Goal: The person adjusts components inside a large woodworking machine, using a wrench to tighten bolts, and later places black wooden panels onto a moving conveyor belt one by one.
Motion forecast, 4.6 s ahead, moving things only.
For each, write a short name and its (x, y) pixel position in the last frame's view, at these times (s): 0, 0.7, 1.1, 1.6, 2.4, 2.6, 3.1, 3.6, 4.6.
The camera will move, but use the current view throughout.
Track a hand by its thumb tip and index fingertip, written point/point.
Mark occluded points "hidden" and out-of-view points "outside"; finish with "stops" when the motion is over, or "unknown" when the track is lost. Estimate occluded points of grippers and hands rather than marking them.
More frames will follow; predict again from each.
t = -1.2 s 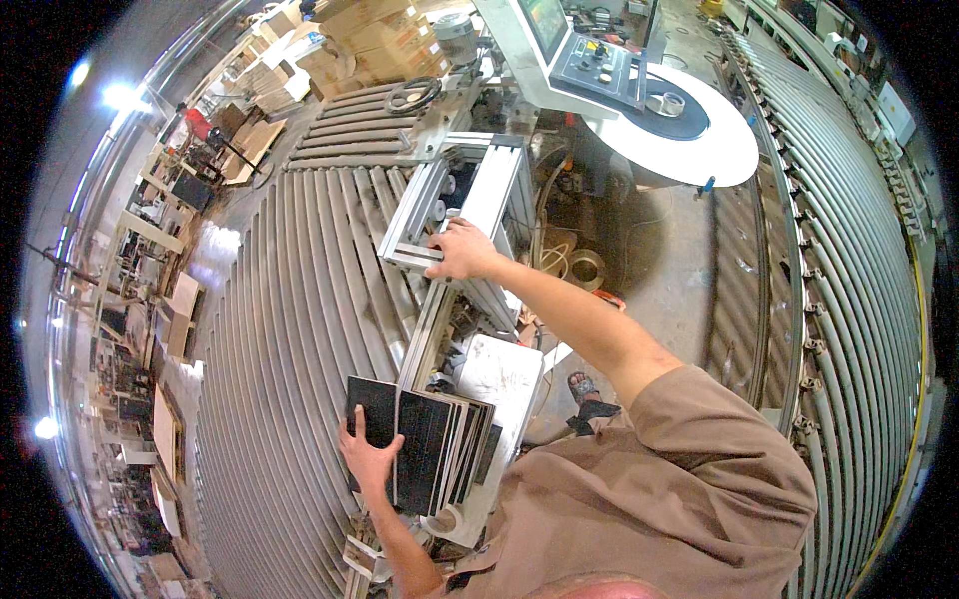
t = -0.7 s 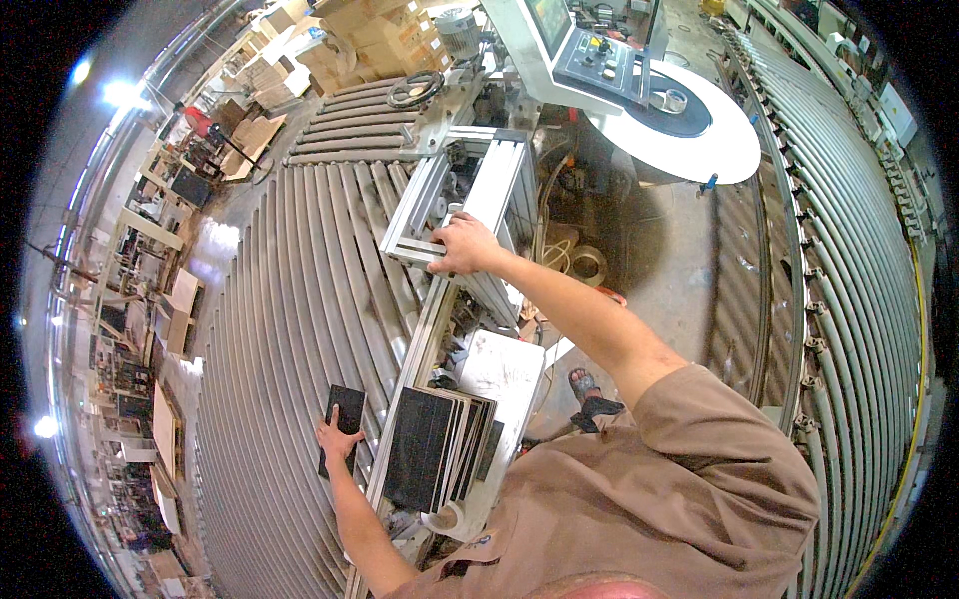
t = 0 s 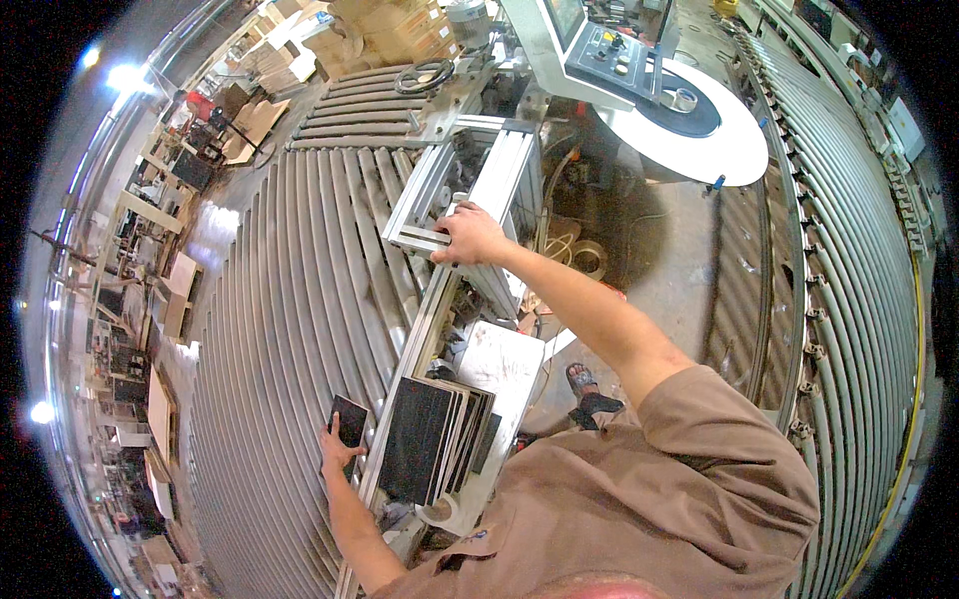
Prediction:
black wooden panel: (345, 434) (345, 437) (364, 404) (420, 292) (420, 292) (420, 292) hidden hidden hidden
black wooden panel: (414, 440) (414, 440) (414, 440) (414, 440) (414, 440) (421, 423) (369, 415) (343, 412) (349, 432)
left hand: (367, 452)/(335, 410) (374, 447)/(355, 407) (356, 410)/(345, 401) (440, 445)/(385, 421) (447, 449)/(397, 422) (446, 449)/(400, 423) (395, 432)/(351, 401) (366, 422)/(327, 398) (361, 456)/(330, 419)
right hand: (437, 259)/(441, 231) (451, 249)/(457, 218) (446, 251)/(452, 220) (438, 262)/(442, 234) stops

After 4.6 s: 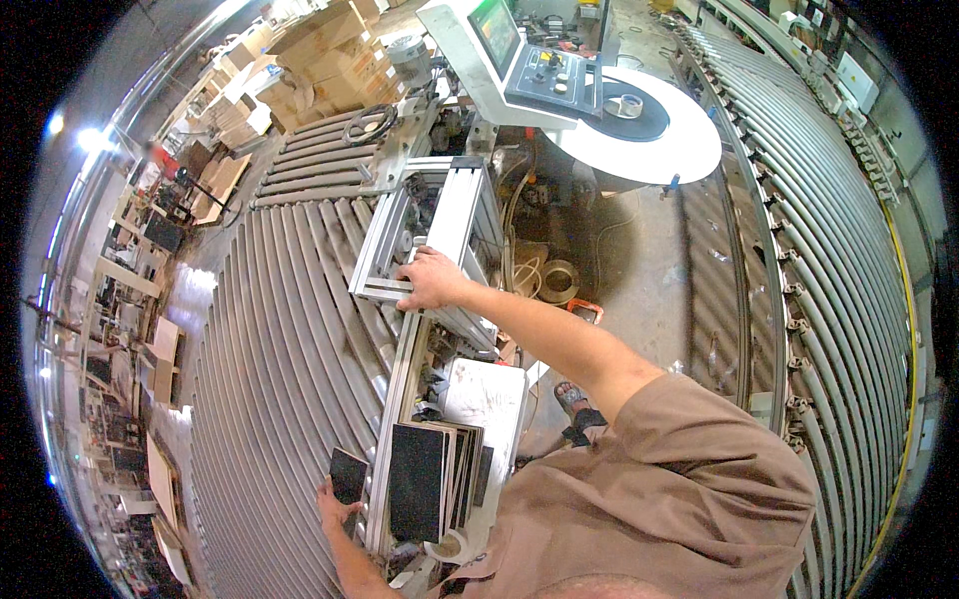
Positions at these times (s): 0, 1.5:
black wooden panel: (346, 484) (382, 362)
left hand: (362, 505)/(326, 473) (364, 464)/(347, 452)

